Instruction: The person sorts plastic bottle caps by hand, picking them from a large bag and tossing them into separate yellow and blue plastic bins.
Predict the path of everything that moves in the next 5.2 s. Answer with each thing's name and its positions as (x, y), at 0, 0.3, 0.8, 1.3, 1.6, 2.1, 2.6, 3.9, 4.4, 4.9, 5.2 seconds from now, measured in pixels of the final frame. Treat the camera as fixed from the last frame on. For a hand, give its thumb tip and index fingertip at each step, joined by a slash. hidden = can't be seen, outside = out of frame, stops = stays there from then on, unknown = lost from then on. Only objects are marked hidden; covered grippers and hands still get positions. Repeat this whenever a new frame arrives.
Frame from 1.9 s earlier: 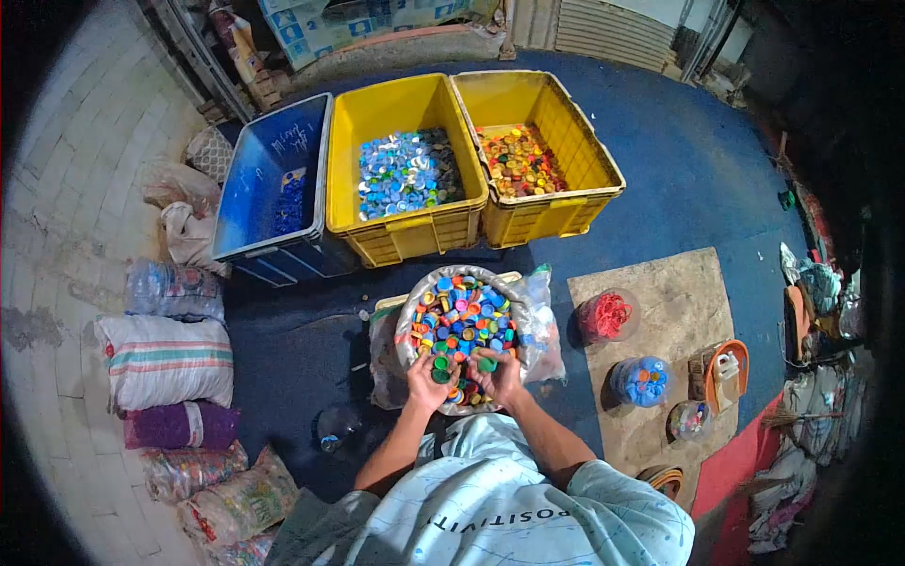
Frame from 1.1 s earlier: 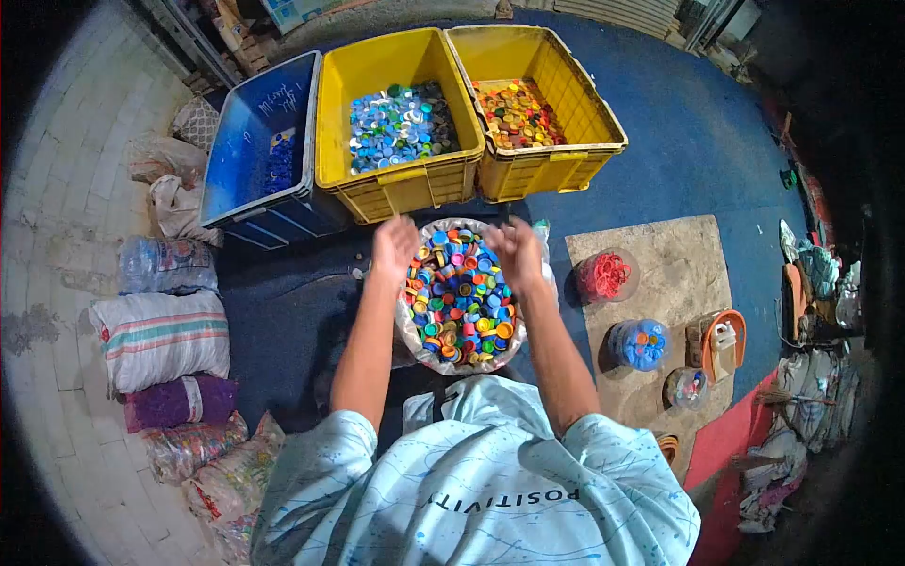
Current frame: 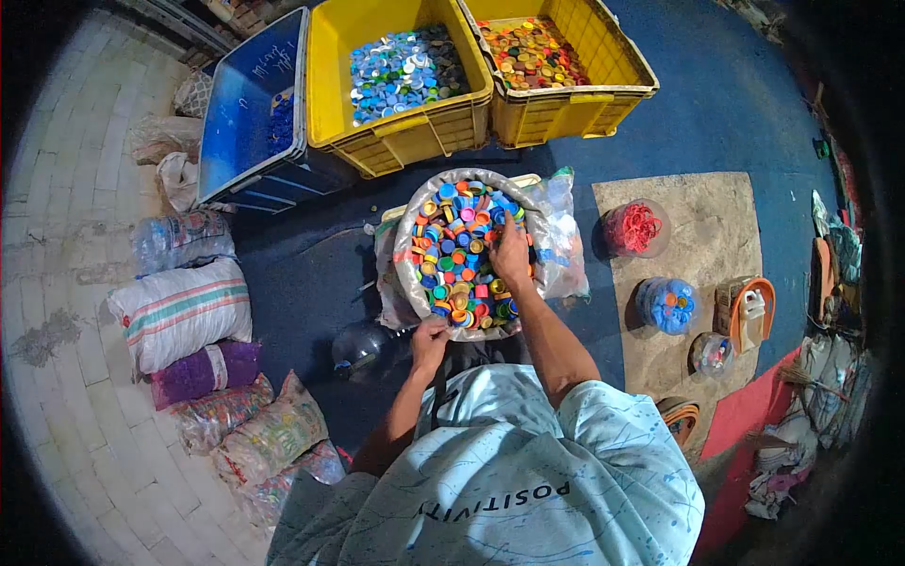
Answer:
left hand: (449, 331)/(443, 324) (454, 324)/(449, 316) (467, 282)/(459, 267) (467, 271)/(462, 257) (461, 283)/(457, 273) (451, 285)/(451, 288) (454, 289)/(452, 289) (457, 261)/(449, 253) (460, 263)/(455, 257) (467, 281)/(474, 277) (474, 284)/(482, 283)
right hand: (493, 242)/(509, 211) (495, 239)/(509, 213) (539, 296)/(533, 300) (534, 295)/(538, 294) (533, 266)/(538, 255) (535, 266)/(532, 261) (532, 265)/(537, 262) (524, 290)/(509, 281) (521, 299)/(510, 288) (533, 284)/(524, 275) (539, 291)/(536, 297)

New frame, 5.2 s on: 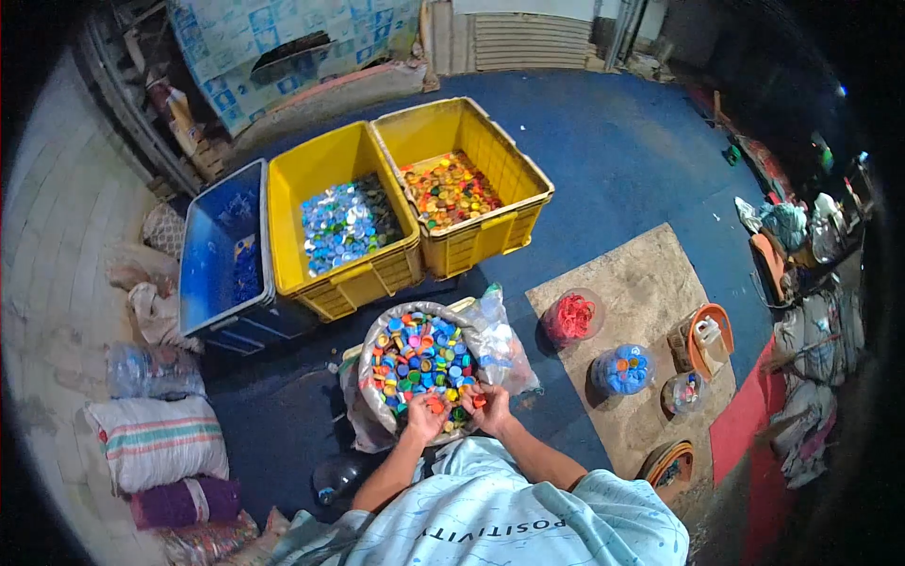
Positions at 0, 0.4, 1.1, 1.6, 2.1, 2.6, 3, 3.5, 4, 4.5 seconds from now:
light blue bottle caps: hidden hidden hidden hidden hidden hidden hidden hidden (413, 383) (390, 409)
blue bottle caps: hidden hidden hidden hidden hidden (500, 411) (493, 418) (490, 411) (475, 409) hidden
left hand: (429, 394)/(436, 392) (399, 213)/(442, 215) (388, 397)/(394, 407) (411, 411)/(412, 414) (413, 414)/(415, 417) (440, 398)/(433, 390) (429, 396)/(422, 386) (439, 390)/(434, 381) (407, 383)/(413, 373) (384, 401)/(381, 399)
right hand: (482, 385)/(481, 391) (529, 228)/(515, 229) (483, 402)/(487, 404) (450, 378)/(467, 370) (452, 371)/(469, 362) (503, 396)/(499, 399) (493, 404)/(491, 407) (488, 399)/(487, 401) (470, 397)/(470, 398) (439, 389)/(443, 385)

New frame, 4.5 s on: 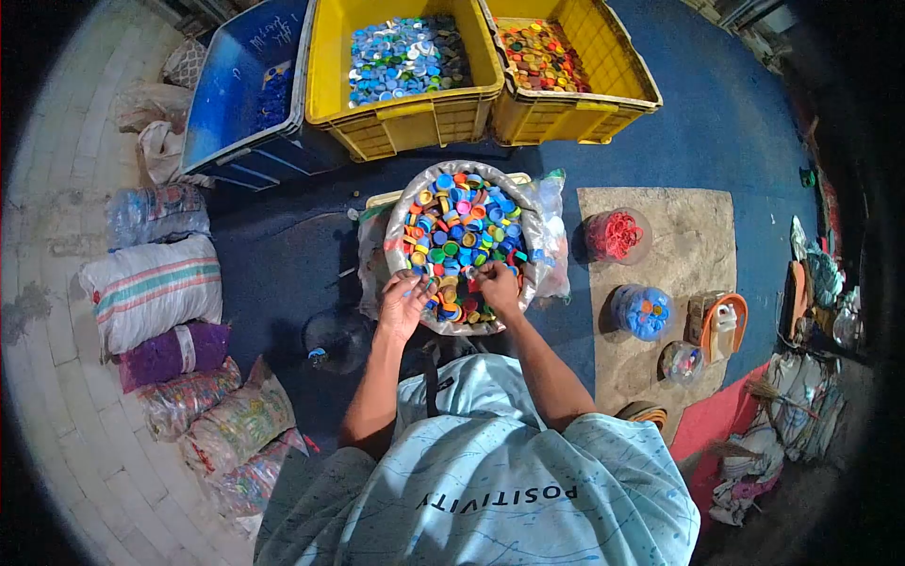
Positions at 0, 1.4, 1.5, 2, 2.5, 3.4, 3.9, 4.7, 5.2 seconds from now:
light blue bottle caps: (420, 290) (447, 286) (458, 288) (508, 231) hidden hidden hidden hidden hidden
blue bottle caps: hidden (520, 287) (523, 298) (538, 268) hidden hidden hidden hidden hidden
orange and brown bottle caps: hidden hidden hidden hidden hidden hidden hidden (431, 280) (413, 309)
left hand: (415, 279)/(412, 276) (434, 273)/(458, 259) (447, 275)/(469, 264) (494, 203)/(514, 210) (452, 157)/(466, 165) (485, 196)/(472, 196) (471, 204)/(468, 208) (417, 265)/(426, 262) (406, 295)/(414, 291)
right hand: (478, 275)/(483, 271) (522, 272)/(518, 272) (522, 282)/(520, 282) (551, 250)/(542, 246) (599, 222)/(580, 212) (534, 306)/(532, 296) (525, 288)/(525, 279) (484, 195)/(493, 206) (495, 200)/(491, 206)

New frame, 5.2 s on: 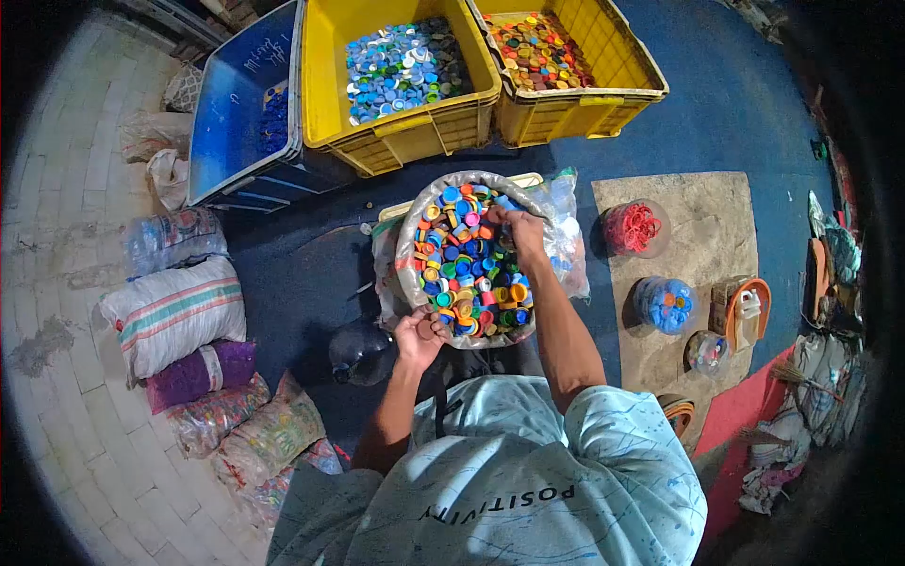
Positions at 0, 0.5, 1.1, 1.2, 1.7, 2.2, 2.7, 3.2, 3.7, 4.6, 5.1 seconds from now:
orange and brown bottle caps: (427, 328) hidden hidden hidden hidden (458, 310) (441, 312) (423, 309) (459, 300) (505, 238) hidden
brown bottle caps: (496, 214) (540, 291) (553, 336) (551, 336) (538, 330) (524, 329) (526, 324) (528, 319) (530, 314) (575, 287) hidden
left hand: (419, 315)/(427, 310) (458, 299)/(455, 297) (508, 310)/(511, 301) (508, 308)/(510, 300) (489, 295)/(491, 282) (449, 288)/(463, 291) (428, 280)/(443, 285) (413, 300)/(427, 298) (451, 292)/(459, 281) (489, 221)/(503, 221) (471, 128)/(495, 134)
right hand: (503, 212)/(500, 217) (557, 273)/(549, 274) (559, 319)/(555, 317) (557, 319)/(552, 317) (538, 314)/(536, 311) (522, 315)/(520, 311) (485, 319)/(484, 308) (470, 315)/(476, 298) (542, 302)/(530, 289) (587, 275)/(575, 263) (621, 189)/(615, 176)

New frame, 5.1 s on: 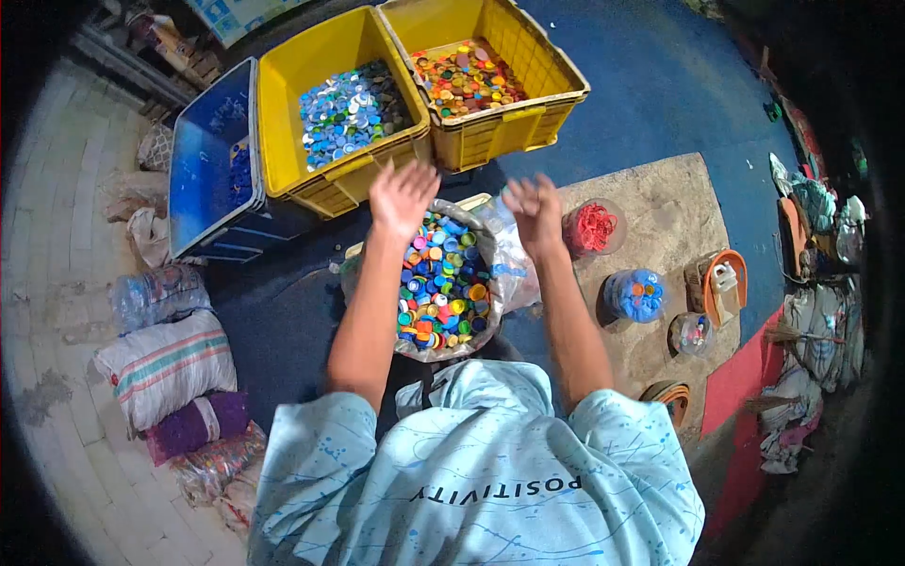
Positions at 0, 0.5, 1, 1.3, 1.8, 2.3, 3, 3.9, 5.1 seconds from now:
red bottle caps: hidden hidden hidden hidden (492, 319) (471, 314) (446, 307) (473, 319) hidden
left hand: (392, 161)/(417, 162) (388, 333)/(395, 336) (405, 337)/(399, 333) (412, 330)/(404, 323) (414, 311)/(402, 293) (413, 305)/(401, 288) (415, 331)/(409, 330) (410, 324)/(418, 313) (372, 314)/(382, 321)
right hand: (533, 186)/(529, 177) (456, 334)/(462, 325) (441, 321)/(447, 310) (445, 316)/(450, 301) (495, 300)/(486, 307) (460, 319)/(470, 321) (447, 310)/(453, 303) (484, 327)/(468, 304) (485, 314)/(489, 314)

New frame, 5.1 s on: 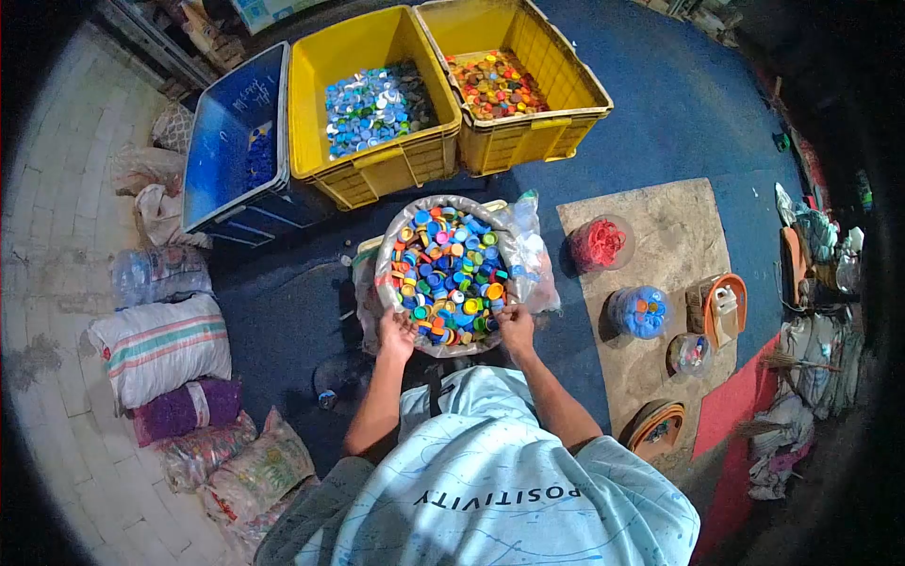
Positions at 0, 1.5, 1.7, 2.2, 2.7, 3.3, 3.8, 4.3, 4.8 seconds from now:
dark blue bottle caps: hidden (493, 323) (492, 321) hidden hidden (491, 312) (486, 305) (455, 293) (424, 281)
dark blue bottle caps: hidden hidden hidden (417, 300) hidden hidden hidden (404, 329) (400, 337)
left hand: (389, 304)/(399, 312) (446, 281)/(426, 282) (443, 278)/(424, 281) (405, 293)/(415, 288) (420, 294)/(416, 296) (427, 274)/(417, 258) (431, 276)/(422, 276) (403, 316)/(407, 308) (394, 327)/(403, 318)
right hand: (502, 313)/(506, 313) (500, 306)/(492, 315) (497, 302)/(489, 316) (451, 276)/(462, 277) (445, 270)/(452, 267) (500, 298)/(483, 287) (494, 293)/(474, 287) (469, 303)/(471, 290) (462, 295)/(467, 295)

